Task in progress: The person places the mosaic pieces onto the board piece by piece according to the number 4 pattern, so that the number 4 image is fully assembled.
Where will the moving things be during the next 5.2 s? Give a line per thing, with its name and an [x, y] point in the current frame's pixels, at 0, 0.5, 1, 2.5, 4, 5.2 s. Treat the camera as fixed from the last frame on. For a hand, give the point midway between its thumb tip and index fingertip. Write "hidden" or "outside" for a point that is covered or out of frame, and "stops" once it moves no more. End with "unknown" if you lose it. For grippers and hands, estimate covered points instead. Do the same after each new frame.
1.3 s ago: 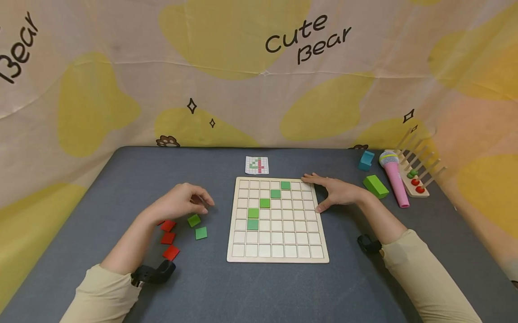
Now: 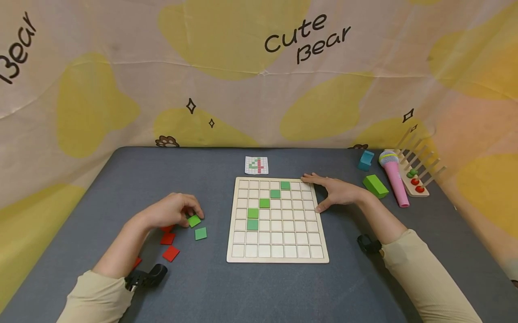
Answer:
light green square mosaic tile: [194, 221] [195, 218] [214, 208] [264, 225] stops
left hand: [191, 222] [194, 219] [211, 209] [264, 223] [225, 206] [196, 233]

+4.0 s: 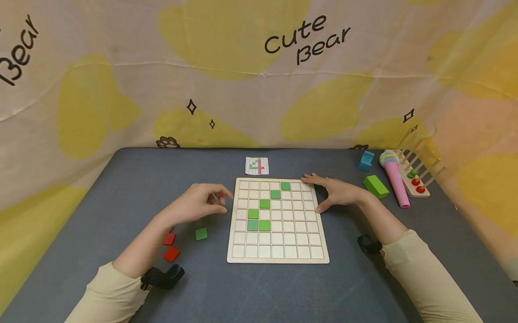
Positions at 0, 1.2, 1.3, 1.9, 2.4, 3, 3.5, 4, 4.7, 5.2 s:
green square mosaic tile: [202, 233] [202, 233] [202, 233] [201, 232] [210, 228] [237, 214] [263, 212] [277, 222] [277, 226] [277, 226]
left hand: [225, 206] [197, 233] [196, 233] [196, 233] [206, 227] [236, 214] [260, 212] [274, 220] [274, 224] [273, 225]

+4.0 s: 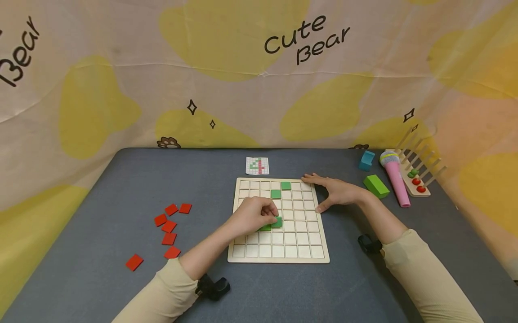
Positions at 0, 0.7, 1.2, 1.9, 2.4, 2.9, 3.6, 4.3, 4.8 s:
left hand: [274, 220] [274, 224] [274, 224] [253, 207] [217, 191] [194, 194] [185, 208] [184, 208] [187, 201]

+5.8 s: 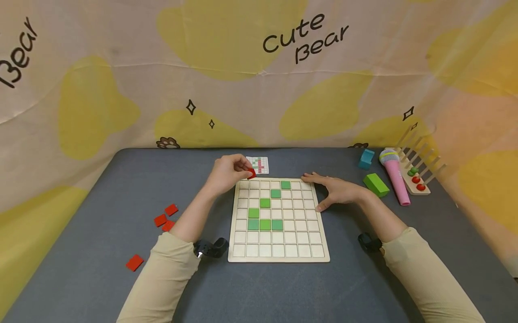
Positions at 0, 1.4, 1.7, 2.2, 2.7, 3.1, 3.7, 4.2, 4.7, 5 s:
red square mosaic tile: [251, 173] [287, 194] stops
left hand: [248, 171] [287, 191] [285, 192] [270, 184] [223, 180] [182, 194] [165, 209] [167, 210] [166, 206] [170, 201]

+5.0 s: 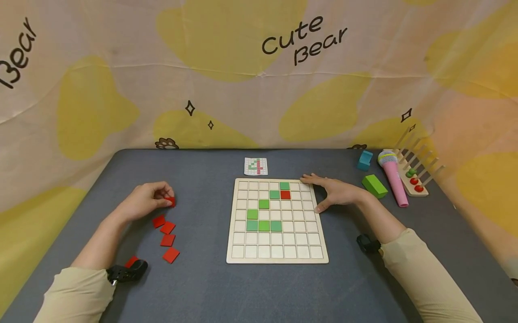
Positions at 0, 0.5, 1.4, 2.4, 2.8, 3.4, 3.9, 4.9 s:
red square mosaic tile: [170, 201] [198, 185] [270, 191] [287, 204] stops
left hand: [168, 202] [197, 185] [269, 190] [285, 202] [284, 203] [275, 181] [233, 171] [161, 217]

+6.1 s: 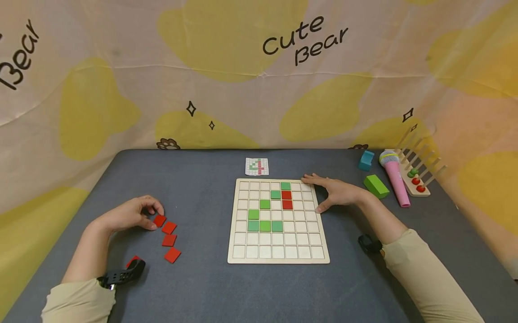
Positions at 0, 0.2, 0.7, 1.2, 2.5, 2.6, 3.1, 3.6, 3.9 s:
red square mosaic tile: [159, 220] [159, 216] [171, 209] [212, 197] [287, 195] [287, 199] [288, 214] stops
left hand: [157, 222] [156, 219] [171, 207] [212, 196] [284, 197] [285, 201] [285, 212] stops

